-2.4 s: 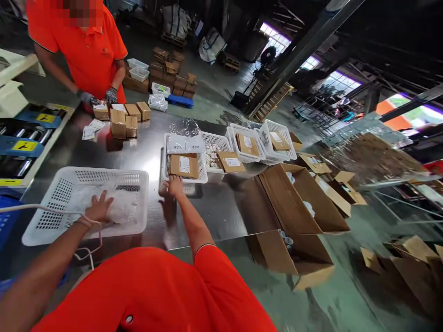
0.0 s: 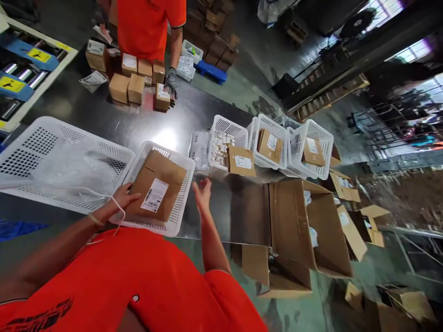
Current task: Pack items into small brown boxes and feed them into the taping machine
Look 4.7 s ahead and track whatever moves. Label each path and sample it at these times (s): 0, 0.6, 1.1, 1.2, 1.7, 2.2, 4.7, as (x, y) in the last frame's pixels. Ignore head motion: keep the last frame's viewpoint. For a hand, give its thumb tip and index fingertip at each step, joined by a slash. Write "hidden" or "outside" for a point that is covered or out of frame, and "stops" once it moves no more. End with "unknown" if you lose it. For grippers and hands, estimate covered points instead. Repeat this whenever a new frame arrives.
clear bubble wrap bag: hidden hidden (93, 180) (86, 177) (104, 185) (110, 189) (108, 183)
right hand: (192, 180)/(201, 176) (197, 170)/(202, 171) (183, 175)/(190, 168) (157, 185)/(165, 175) (114, 198)/(122, 192) (122, 175)/(130, 184) unknown

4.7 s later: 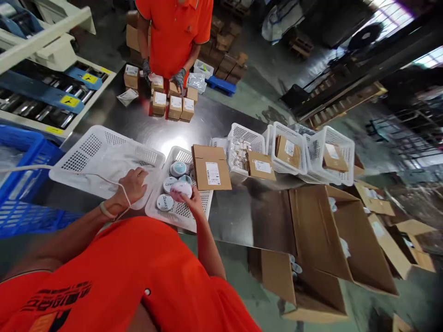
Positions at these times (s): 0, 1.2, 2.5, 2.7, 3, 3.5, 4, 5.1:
stack of white-lidded round tins: hidden (175, 187) (163, 202) (162, 204) (166, 201) (184, 190) (168, 180) (169, 183)
clear bubble wrap bag: (145, 182) (162, 191) (151, 173) (151, 174) (153, 174) (157, 176) (154, 180) (163, 175)
left hand: (143, 184)/(147, 176) (163, 202)/(179, 189) (136, 172)/(147, 154) (137, 173)/(149, 155) (140, 175)/(153, 157) (146, 181)/(158, 163) (155, 185)/(163, 168) (162, 186)/(172, 183)

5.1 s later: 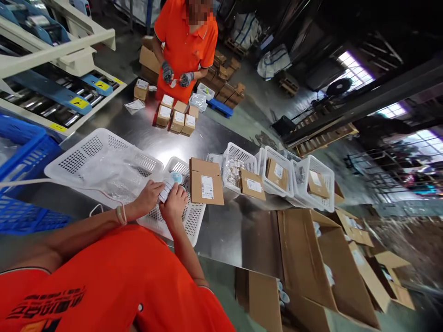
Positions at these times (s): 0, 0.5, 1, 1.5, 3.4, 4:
stack of white-lidded round tins: (166, 191) (170, 200) (173, 214) (173, 215) (184, 218) (184, 218)
clear bubble wrap bag: (161, 182) (167, 193) (173, 212) (173, 215) (183, 219) (183, 219)
clear bubble wrap bag: hidden hidden hidden hidden (127, 183) (117, 173)
left hand: (158, 193)/(169, 191) (164, 204)/(177, 201) (166, 210)/(177, 207) unknown
right hand: (162, 200)/(172, 183) (168, 207)/(171, 195) (167, 219)/(167, 209) (159, 221)/(172, 202) (195, 223)/(191, 218) (158, 199)/(159, 196)

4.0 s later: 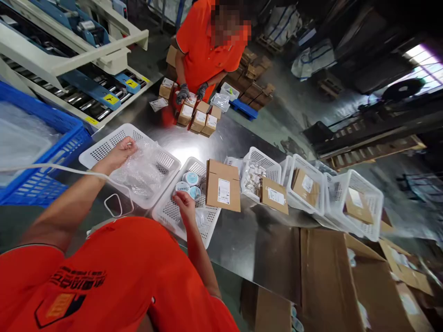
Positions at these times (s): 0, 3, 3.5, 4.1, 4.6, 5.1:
stack of round tins: (182, 189) (182, 176) (173, 177) (162, 173) (160, 173) (166, 167)
clear bubble wrap bag: (138, 166) (159, 168) (162, 168) (157, 169) (158, 173) (163, 170)
left hand: (140, 145)/(133, 147) (159, 178)/(166, 170) (157, 180)/(169, 162) (154, 179)/(161, 165) (155, 181)/(163, 166) (154, 173)/(167, 159)
right hand: (174, 196)/(174, 193) (165, 185)/(184, 169) (166, 187)/(177, 169) (161, 185)/(169, 166) (158, 180)/(162, 165) (170, 181)/(187, 164)

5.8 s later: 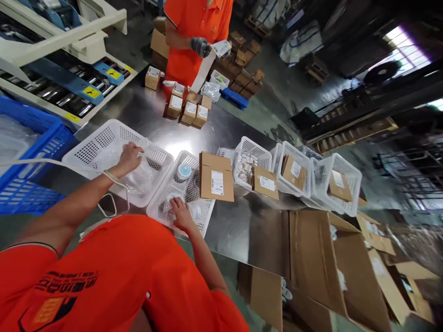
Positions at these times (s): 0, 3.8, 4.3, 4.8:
stack of round tins: (172, 207) (176, 194) stops
stack of blue-lidded round tins: (183, 172) (187, 168) (186, 166) (154, 166)
clear bubble wrap bag: (169, 207) (175, 194) stops
clear bubble wrap bag: (136, 161) (138, 170) (141, 173) (141, 173)
left hand: (142, 156)/(144, 155) (134, 170)/(136, 168) (139, 173)/(142, 167) (140, 174)/(144, 165)
right hand: (176, 220)/(168, 202) (180, 173)/(188, 167) (175, 173)/(188, 164) (144, 171)/(163, 161)

